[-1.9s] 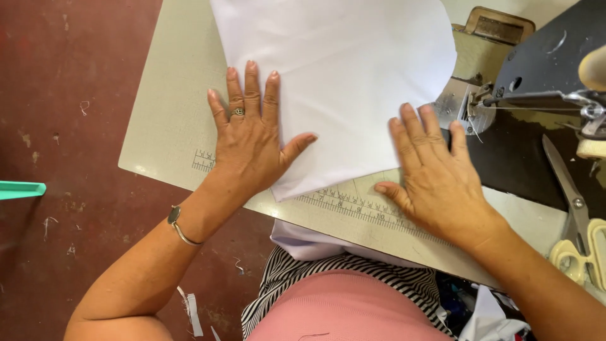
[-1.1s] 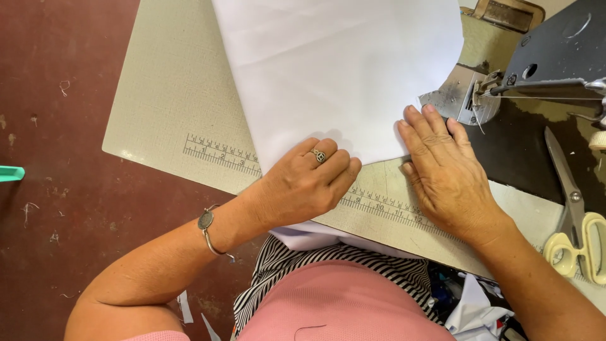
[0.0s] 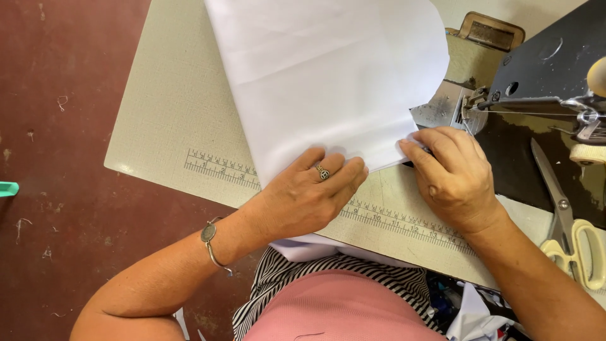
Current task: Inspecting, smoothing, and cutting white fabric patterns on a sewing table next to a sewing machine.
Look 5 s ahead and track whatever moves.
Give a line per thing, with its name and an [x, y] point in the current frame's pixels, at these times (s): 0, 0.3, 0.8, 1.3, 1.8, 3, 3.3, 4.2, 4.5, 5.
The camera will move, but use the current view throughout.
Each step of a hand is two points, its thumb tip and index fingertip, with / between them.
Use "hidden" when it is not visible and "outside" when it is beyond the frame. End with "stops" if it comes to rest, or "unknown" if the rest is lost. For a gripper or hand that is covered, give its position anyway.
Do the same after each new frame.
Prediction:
white fabric with pencil lines: [317, 248] [317, 248] [317, 248] [317, 248] [317, 248] [317, 248] [317, 248] [317, 248] [351, 247] [346, 263]
left hand: [351, 182]/[363, 168] [348, 185]/[358, 173] [390, 146]/[405, 119] [395, 179]/[395, 113] [354, 168]/[311, 96] [255, 26]/outside [322, 57]/[308, 8] unknown
right hand: [415, 142]/[406, 144] [409, 145]/[402, 145] [411, 149]/[404, 149] [394, 152]/[391, 111] [328, 130]/[340, 70] [279, 162]/[291, 100] [276, 160]/[296, 95] [420, 230]/[425, 189] [415, 274]/[429, 251] [390, 297]/[390, 285]

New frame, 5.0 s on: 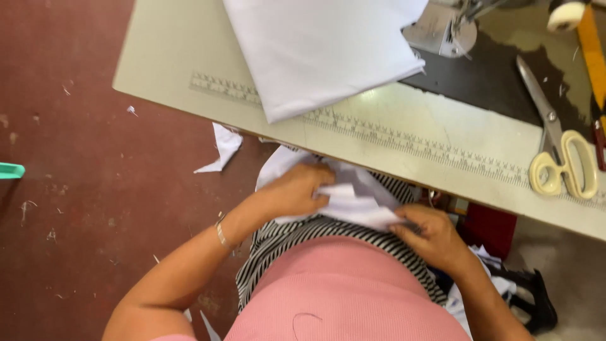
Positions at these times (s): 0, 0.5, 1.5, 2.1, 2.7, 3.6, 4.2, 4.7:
white fabric with pencil lines: [346, 197] [326, 250] [274, 201] [309, 60] [306, 56] [306, 61] [303, 64] [314, 62]
left hand: [323, 195]/[328, 185] [298, 248]/[325, 240] [146, 138]/[137, 133] outside outside [164, 1]/[166, 10] [160, 6]/[159, 15] [182, 4]/[175, 19]
right hand: [389, 226]/[389, 215] [399, 268]/[389, 262] [406, 221]/[402, 217] [377, 130]/[369, 128] [387, 120]/[374, 110] [399, 119]/[389, 108] [406, 131]/[397, 119] [413, 132]/[421, 96]

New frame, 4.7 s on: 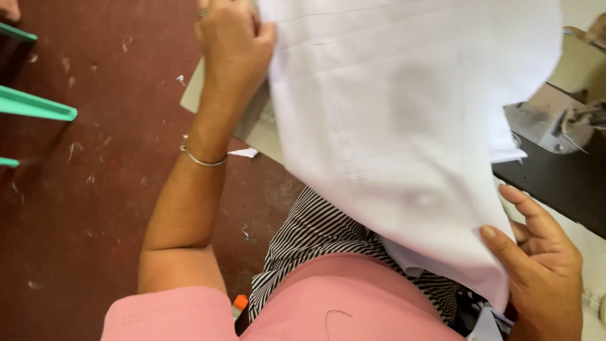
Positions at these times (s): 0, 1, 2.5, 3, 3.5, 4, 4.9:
white fabric with pencil lines: [393, 123] [395, 127] [380, 127] [388, 137] [383, 141] [386, 136] [386, 135]
left hand: [265, 24]/[254, 39] [340, 137]/[315, 62] [355, 178]/[347, 97] [463, 143]/[468, 73] [475, 73]/[462, 7] [475, 79]/[469, 1] [459, 59]/outside
right hand: [484, 229]/[503, 188] [477, 231]/[489, 199] [477, 232]/[474, 204] [481, 233]/[480, 204] [484, 235]/[481, 206] [483, 235]/[480, 209] [492, 241]/[493, 217]

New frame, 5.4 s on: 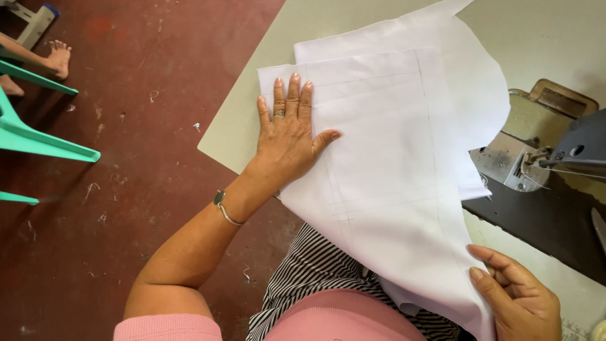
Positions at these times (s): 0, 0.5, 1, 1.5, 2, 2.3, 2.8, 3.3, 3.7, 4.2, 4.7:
folded white fabric with curved edge: [464, 90] [464, 90] [464, 90] [387, 53] [383, 53] [361, 42] stops
white fabric with pencil lines: [379, 175] [383, 175] [374, 167] [330, 154] [326, 146] stops
cream-handled scissors: [599, 232] [599, 232] [599, 232] outside [504, 296] [451, 239] [433, 220] [433, 219] [432, 207] [431, 194] [429, 192]
left hand: [339, 132]/[306, 83] [366, 131]/[346, 83] [455, 153]/[439, 97] [414, 172]/[410, 113] [410, 140]/[410, 89] [409, 141]/[409, 89] [410, 142]/[408, 88] [411, 144]/[408, 88] stops
right hand: [472, 272]/[471, 248] [467, 273]/[466, 250] [576, 319]/[599, 289] outside outside/[504, 304] [453, 288]/[454, 252] [431, 267]/[438, 235] [432, 266]/[439, 237] [429, 248]/[436, 222] [432, 235]/[436, 211] [424, 229]/[433, 205]

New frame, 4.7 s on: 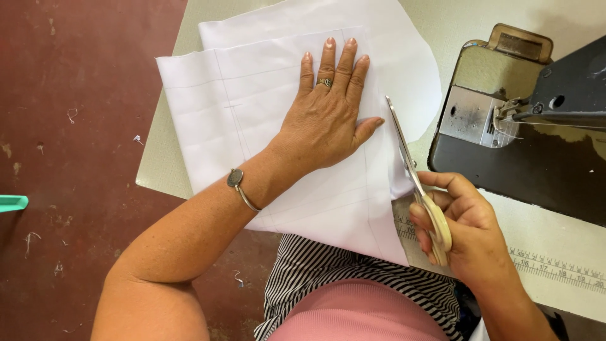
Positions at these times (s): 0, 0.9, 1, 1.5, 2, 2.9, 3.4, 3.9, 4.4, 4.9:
folded white fabric with curved edge: [303, 19] [303, 19] [303, 19] [303, 19] [303, 19] [268, 21] [262, 24] stops
cream-handled scissors: [413, 173] [406, 149] [403, 146] [405, 148] [406, 146] [406, 146] [402, 134] [402, 135] [402, 131] [397, 126]
left hand: [382, 121]/[364, 58] [379, 121]/[362, 57] [379, 121]/[361, 57] [349, 49]/[350, 44] [344, 13]/outside [332, 21]/outside [342, 18]/outside [335, 14]/outside [341, 18]/[347, 3] [351, 17]/outside
right hand: [413, 210]/[416, 181] [405, 181]/[410, 158] [405, 176]/[407, 155] [400, 181]/[406, 156] [405, 178]/[407, 155] [406, 181]/[410, 155] [397, 168]/[404, 145] [396, 170]/[404, 145] [396, 162]/[405, 141] [391, 158]/[400, 137]

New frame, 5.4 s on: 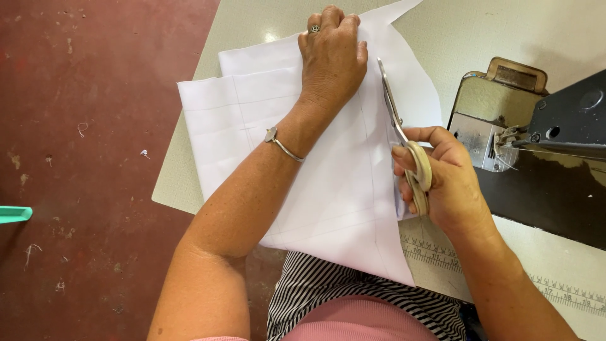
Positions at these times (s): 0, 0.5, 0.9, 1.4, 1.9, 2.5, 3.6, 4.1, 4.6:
cream-handled scissors: [399, 130] [398, 124] [393, 111] [391, 97] [392, 96] [386, 76] [398, 59] [493, 217] [572, 244]
curved white fabric scrap: hidden hidden hidden hidden hidden hidden [420, 55] [420, 55] [464, 60]
left hand: [360, 46]/[356, 26] [358, 46]/[362, 19] [363, 45]/[358, 23] [365, 44]/[358, 22] [364, 41]/[357, 23] [364, 41]/[357, 18] [365, 43]/[352, 12] outside outside/[408, 1]
right hand: [396, 149]/[404, 138] [395, 144]/[404, 131] [388, 130]/[400, 117] [389, 114]/[397, 103] [387, 115]/[396, 101] [379, 95]/[390, 82] [387, 84]/[398, 67] [502, 265]/[504, 222] [562, 280]/[578, 259]

